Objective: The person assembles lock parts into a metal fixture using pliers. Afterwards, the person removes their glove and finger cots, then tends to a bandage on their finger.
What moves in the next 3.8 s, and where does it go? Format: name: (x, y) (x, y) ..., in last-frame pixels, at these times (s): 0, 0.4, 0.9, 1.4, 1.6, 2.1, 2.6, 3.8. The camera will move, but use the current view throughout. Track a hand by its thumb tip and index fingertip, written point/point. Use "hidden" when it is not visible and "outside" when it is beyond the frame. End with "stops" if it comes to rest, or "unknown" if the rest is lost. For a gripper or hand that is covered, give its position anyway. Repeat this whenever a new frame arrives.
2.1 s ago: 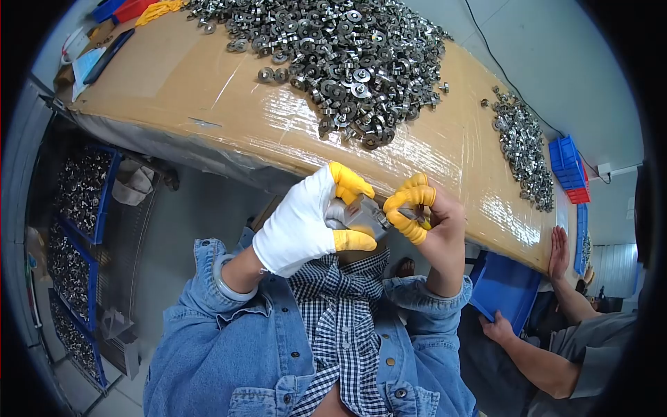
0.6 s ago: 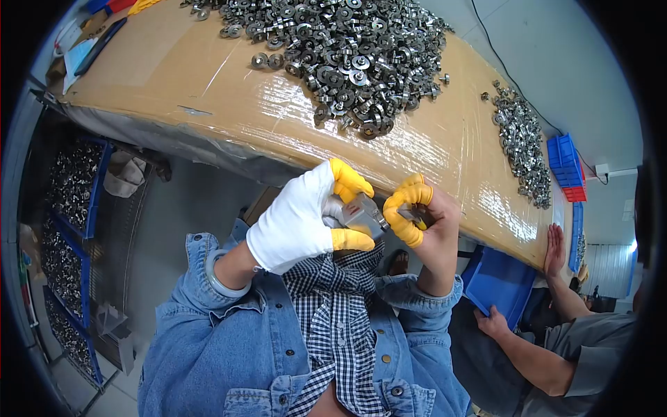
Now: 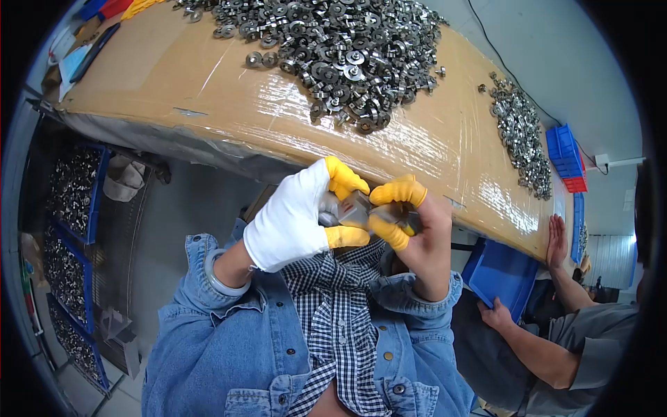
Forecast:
yellow-handled needle-nose pliers: (401, 217) (418, 210) (414, 212) (399, 235) (379, 265) (373, 275) (407, 220) (405, 192)
metal fixture block: (354, 211) (361, 211) (359, 213) (352, 217) (353, 224) (353, 232) (361, 216) (340, 192)
small round metal lock part: (371, 214) (380, 213) (379, 219) (373, 221) (373, 226) (370, 236) (379, 223) (353, 186)
left hand: (366, 240)/(361, 190) (361, 243)/(358, 188) (362, 245)/(359, 189) (356, 245)/(357, 197) (353, 244)/(360, 209) (346, 254)/(360, 214) (365, 246)/(369, 193) (343, 210)/(350, 165)
right hand: (365, 224)/(379, 193) (382, 214)/(390, 196) (379, 216)/(390, 200) (377, 234)/(394, 212) (387, 252)/(392, 232) (382, 257)/(392, 248) (383, 230)/(394, 209) (413, 202)/(430, 188)

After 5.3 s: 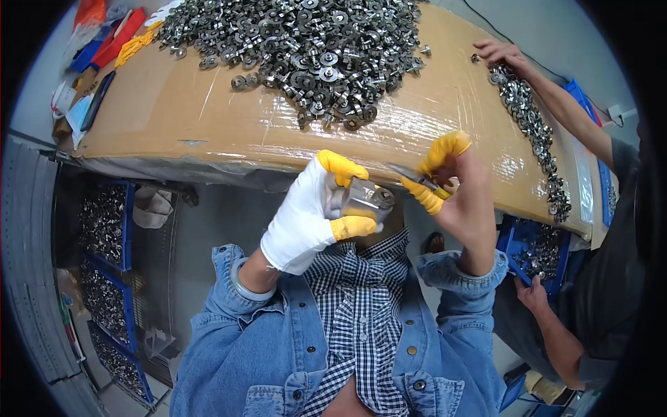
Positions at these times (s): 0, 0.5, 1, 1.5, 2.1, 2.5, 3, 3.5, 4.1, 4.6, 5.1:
yellow-handled needle-nose pliers: (425, 180) (417, 204) (405, 218) (441, 191) (415, 187) (413, 189) (414, 195) (411, 202) (379, 263) (400, 259) (474, 126)
metal fixture block: (366, 200) (360, 208) (359, 184) (361, 195) (362, 201) (362, 205) (362, 207) (359, 212) (356, 223) (364, 217) (435, 149)
small round metal lock part: (384, 197) (374, 216) (376, 177) (381, 192) (382, 200) (385, 205) (383, 209) (379, 208) (375, 224) (383, 221) (450, 141)
left hand: (372, 231)/(362, 174) (359, 229)/(362, 188) (365, 213)/(350, 159) (370, 225)/(358, 170) (370, 233)/(359, 177) (372, 232)/(357, 178) (369, 237)/(361, 182) (368, 238)/(358, 186) (358, 242)/(360, 206) (367, 238)/(367, 191) (451, 181)/(419, 121)
right hand: (411, 187)/(426, 166) (429, 199)/(433, 186) (391, 225)/(398, 150) (401, 190)/(409, 165) (381, 199)/(390, 180) (379, 199)/(392, 181) (379, 203)/(390, 190) (381, 214)/(391, 194) (395, 250)/(397, 236) (403, 245)/(410, 221) (456, 128)/(476, 123)

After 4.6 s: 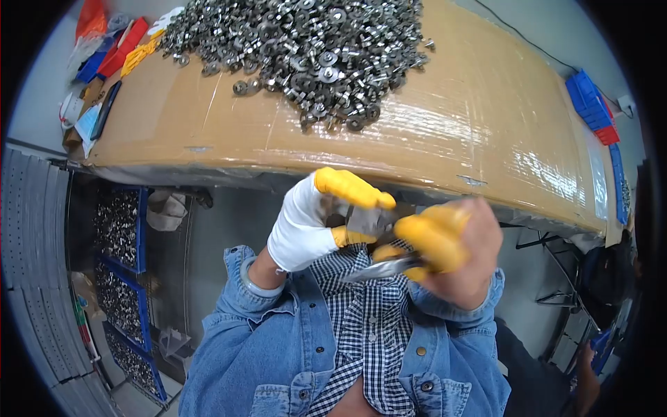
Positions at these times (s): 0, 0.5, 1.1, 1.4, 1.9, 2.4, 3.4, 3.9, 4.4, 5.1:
yellow-handled needle-nose pliers: (401, 264) (481, 122) (515, 121) (521, 144) (533, 135) (504, 140) (493, 143) (484, 210) (487, 221) (490, 167)
metal fixture block: (366, 221) (435, 149) (461, 124) (458, 127) (469, 139) (468, 155) (465, 157) (458, 166) (466, 173) (434, 134)
small round metal lock part: (385, 224) (452, 139) (476, 118) (474, 122) (484, 137) (483, 155) (478, 161) (479, 169) (485, 178) (445, 131)
left hand: (369, 241)/(367, 194) (454, 182)/(418, 120) (477, 154)/(444, 97) (471, 152)/(442, 101) (481, 165)/(453, 111) (481, 187)/(459, 129) (475, 185)/(457, 127) (460, 189)/(461, 148) (470, 188)/(471, 160) (453, 160)/(449, 109)
right hand: (405, 249)/(411, 225) (462, 125)/(483, 118) (500, 123)/(503, 73) (491, 148)/(502, 93) (511, 133)/(516, 104) (480, 147)/(489, 139) (478, 149)/(483, 145) (491, 197)/(499, 173) (489, 199)/(502, 189) (487, 180)/(509, 162)

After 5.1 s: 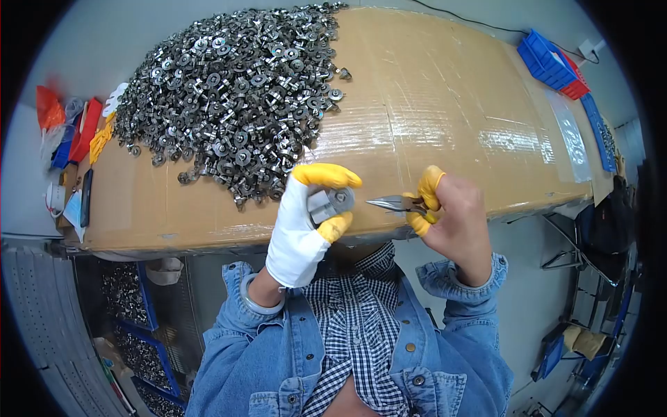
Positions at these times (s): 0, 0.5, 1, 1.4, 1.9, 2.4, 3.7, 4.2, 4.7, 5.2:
yellow-handled needle-nose pliers: (410, 204) (396, 203) (449, 176) (407, 238) (438, 213) (415, 210) (418, 182) (383, 267) (385, 224) (393, 228)
metal fixture block: (329, 204) (323, 208) (342, 211) (360, 205) (361, 221) (362, 225) (358, 212) (335, 232) (329, 229) (336, 235)
small round metal lock part: (341, 197) (335, 203) (354, 207) (376, 200) (385, 216) (387, 219) (373, 203) (345, 230) (339, 229) (344, 231)
left hand: (354, 223)/(343, 171) (357, 217)/(343, 188) (367, 234)/(368, 187) (369, 230)/(355, 166) (370, 254)/(358, 196) (372, 258)/(360, 201) (373, 233)/(347, 190) (343, 250)/(320, 215) (335, 245)/(316, 214) (345, 253)/(325, 215)
right hand: (411, 216)/(429, 196) (401, 215)/(412, 194) (425, 185)/(442, 163) (398, 234)/(387, 187) (396, 215)/(401, 191) (380, 223)/(391, 207) (396, 194)/(410, 183) (367, 276)/(366, 219) (395, 224)/(398, 222) (382, 238)/(383, 204)

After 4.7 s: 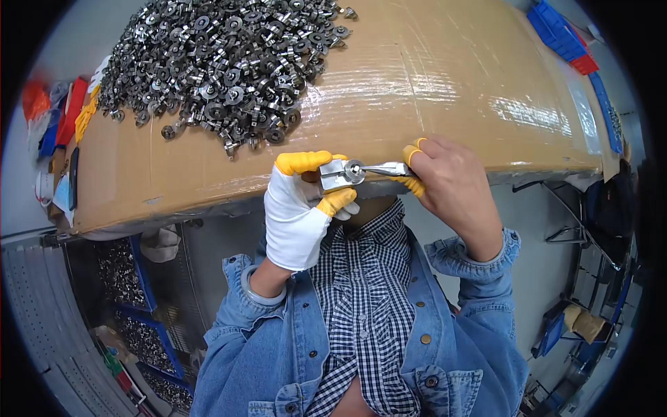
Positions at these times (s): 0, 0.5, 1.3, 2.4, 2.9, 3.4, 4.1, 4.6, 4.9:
yellow-handled needle-nose pliers: (404, 170) (419, 169) (473, 159) (433, 187) (418, 265) (478, 127) (416, 52) (403, 60) (403, 60)
metal fixture block: (340, 174) (350, 178) (393, 197) (382, 202) (389, 222) (404, 154) (391, 82) (380, 80) (380, 80)
small round metal lock part: (354, 170) (364, 162) (406, 176) (395, 199) (398, 218) (491, 132) (552, 61) stops
left hand: (348, 195)/(323, 157) (362, 200)/(336, 155) (408, 236)/(379, 167) (397, 236)/(379, 178) (399, 231)/(397, 206) (407, 175)/(403, 134) (389, 98)/(384, 65) (402, 312)/(388, 113) (226, 254)/(321, 194)
right hand: (416, 171)/(421, 168) (405, 183)/(407, 141) (435, 173)/(439, 151) (411, 205)/(426, 178) (433, 245)/(439, 227) (473, 140)/(484, 122) (416, 54)/(421, 41) (464, 198)/(472, 149) (370, 257)/(362, 229)

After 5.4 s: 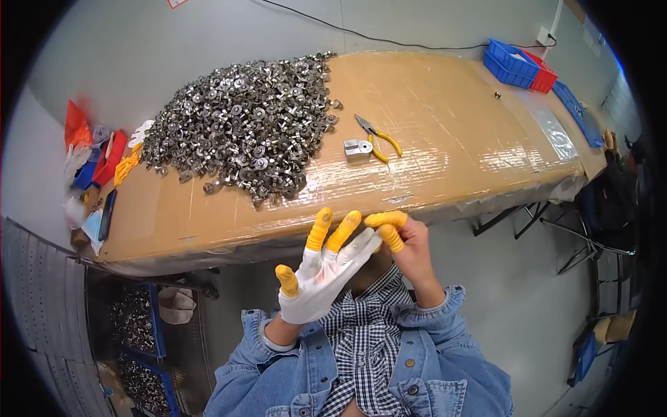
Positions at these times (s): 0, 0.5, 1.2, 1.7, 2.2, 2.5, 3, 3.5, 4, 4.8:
left hand: (286, 237)/(313, 203) (354, 301)/(352, 216) (410, 276)/(382, 190) (409, 255)/(393, 193) (404, 256)/(396, 204) (391, 253)/(391, 210) (404, 266)/(397, 220) (394, 239)/(392, 211) (388, 252)/(397, 211) (399, 221)/(410, 206)
right hand: (378, 227)/(370, 221) (408, 212)/(403, 208) (404, 181)/(397, 182) (413, 169)/(404, 172) (413, 179)/(407, 180) (411, 182)/(407, 181) (427, 177)/(422, 176) (390, 207)/(388, 201) (410, 188)/(405, 192) (398, 213)/(398, 209)

